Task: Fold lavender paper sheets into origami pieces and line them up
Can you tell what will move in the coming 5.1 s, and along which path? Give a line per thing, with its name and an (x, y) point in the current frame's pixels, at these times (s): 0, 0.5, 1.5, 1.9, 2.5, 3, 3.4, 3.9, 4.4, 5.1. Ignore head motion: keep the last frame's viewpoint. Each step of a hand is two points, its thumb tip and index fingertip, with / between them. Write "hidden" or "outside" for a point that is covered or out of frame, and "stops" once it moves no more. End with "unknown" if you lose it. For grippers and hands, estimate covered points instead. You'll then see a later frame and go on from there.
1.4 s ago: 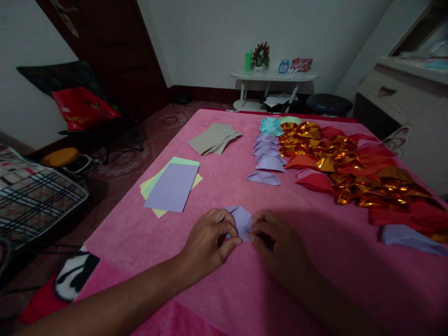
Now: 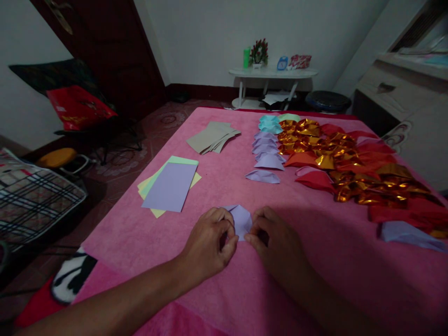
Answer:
folded lavender origami piece: (240, 221) (237, 219) (252, 231) (258, 229) (258, 229) (255, 227) (254, 223) stops
left hand: (235, 238)/(233, 244) (235, 239)/(242, 237) (237, 239)/(248, 233) (248, 242)/(250, 239) (245, 242)/(254, 237) (244, 237)/(249, 235) (241, 248)/(246, 247) (242, 251)/(248, 249) (243, 255)/(251, 246) (244, 255)/(252, 246)
right hand: (251, 235)/(253, 240) (251, 234)/(245, 237) (280, 229)/(263, 226) (275, 221)/(264, 221) (278, 244)/(262, 225) (271, 253)/(259, 238) (266, 244)/(258, 243) (266, 237)/(261, 243) (265, 235)/(260, 242) (266, 233)/(258, 236)

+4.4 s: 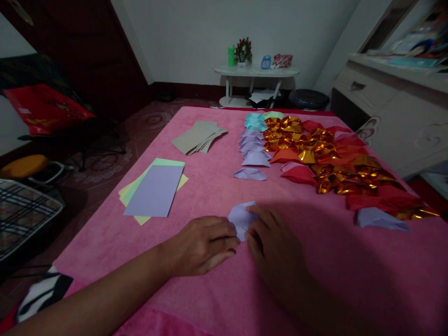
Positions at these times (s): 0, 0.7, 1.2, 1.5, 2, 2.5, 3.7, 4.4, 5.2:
folded lavender origami piece: (242, 219) (241, 219) (242, 217) (245, 220) (236, 216) (234, 219) (233, 214) (232, 209) (236, 205)
left hand: (232, 255)/(240, 245) (233, 255)/(241, 245) (241, 247)/(244, 242) (243, 245)/(246, 241) (224, 229)/(229, 223) (216, 231)/(224, 227) (222, 223)/(227, 220) (222, 210)/(216, 211) (227, 199)/(226, 207)
right hand: (253, 232)/(249, 239) (254, 230)/(247, 234) (255, 230)/(251, 225) (259, 212)/(248, 209) (254, 221)/(247, 222) (253, 225)/(247, 226) (251, 222)/(244, 222) (247, 207)/(253, 215) (247, 203)/(247, 207)

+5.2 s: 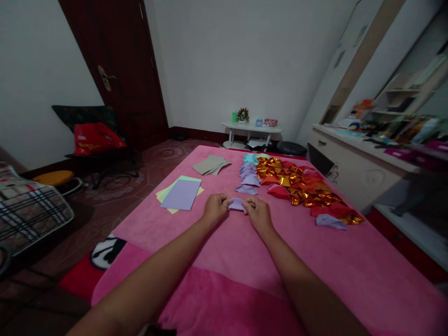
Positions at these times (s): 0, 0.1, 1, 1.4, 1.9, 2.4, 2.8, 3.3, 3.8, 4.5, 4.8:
folded lavender origami piece: (237, 204) (237, 204) (238, 203) (235, 199) (235, 200) (236, 199) (239, 200) (238, 203) (240, 202) (240, 200) (243, 195)
left hand: (232, 200)/(231, 207) (231, 198)/(229, 206) (238, 203)/(239, 198) (236, 200)/(236, 196) (237, 201)/(236, 196) (227, 197)/(234, 194) (234, 200)/(237, 200) (233, 200)/(229, 202) (235, 196)/(232, 202) (233, 193)/(232, 203) (235, 194)/(233, 196)
right hand: (245, 202)/(244, 206) (245, 202)/(244, 207) (246, 198)/(245, 199) (242, 201)/(240, 200) (242, 200)/(238, 202) (244, 201)/(240, 197) (249, 198)/(245, 198) (246, 199)/(248, 202) (248, 196)/(248, 200) (248, 197)/(245, 200) (253, 195)/(250, 195)

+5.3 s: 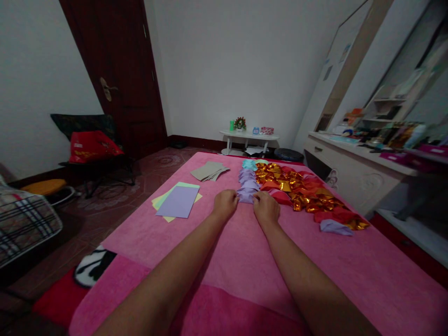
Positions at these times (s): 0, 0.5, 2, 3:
lavender paper sheet: (178, 202) (178, 202) (183, 203) (240, 237)
left hand: (239, 198)/(237, 199) (232, 201)/(234, 193) (185, 205)/(182, 206) (235, 250)/(228, 248)
right hand: (255, 199)/(253, 196) (258, 201)/(255, 195) (254, 200)/(248, 198) (253, 236)/(249, 241)

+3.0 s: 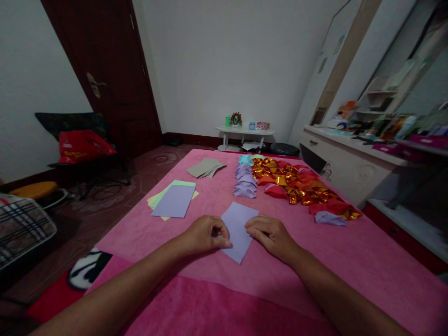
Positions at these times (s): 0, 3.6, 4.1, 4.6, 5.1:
lavender paper sheet: (237, 231) (239, 223) (239, 224) (251, 221) (248, 230)
right hand: (250, 231)/(247, 235) (261, 224)/(252, 223) (259, 224)/(251, 224) (264, 217)/(258, 218) (271, 238)/(256, 234)

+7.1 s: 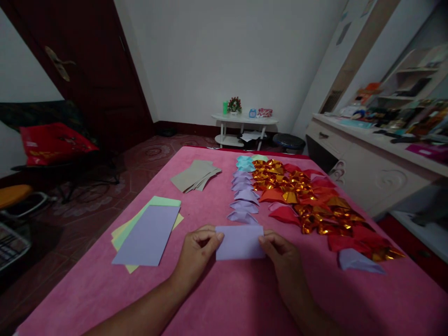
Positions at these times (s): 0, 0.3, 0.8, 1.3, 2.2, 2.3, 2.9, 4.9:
lavender paper sheet: (239, 243) (241, 244) (240, 244) (239, 243) (241, 247) (241, 247) (241, 251) (250, 256)
left hand: (224, 235)/(221, 251) (225, 238)/(221, 254) (223, 236)/(226, 242) (224, 239)/(224, 243) (224, 237)/(222, 246) (224, 237)/(221, 245) (223, 237)/(216, 249) (241, 263)/(243, 253)
right hand: (260, 238)/(262, 250) (262, 238)/(261, 246) (259, 240)/(266, 251) (260, 238)/(260, 247) (261, 239)/(264, 249) (261, 239)/(264, 249) (259, 240)/(264, 252) (194, 297)/(215, 238)

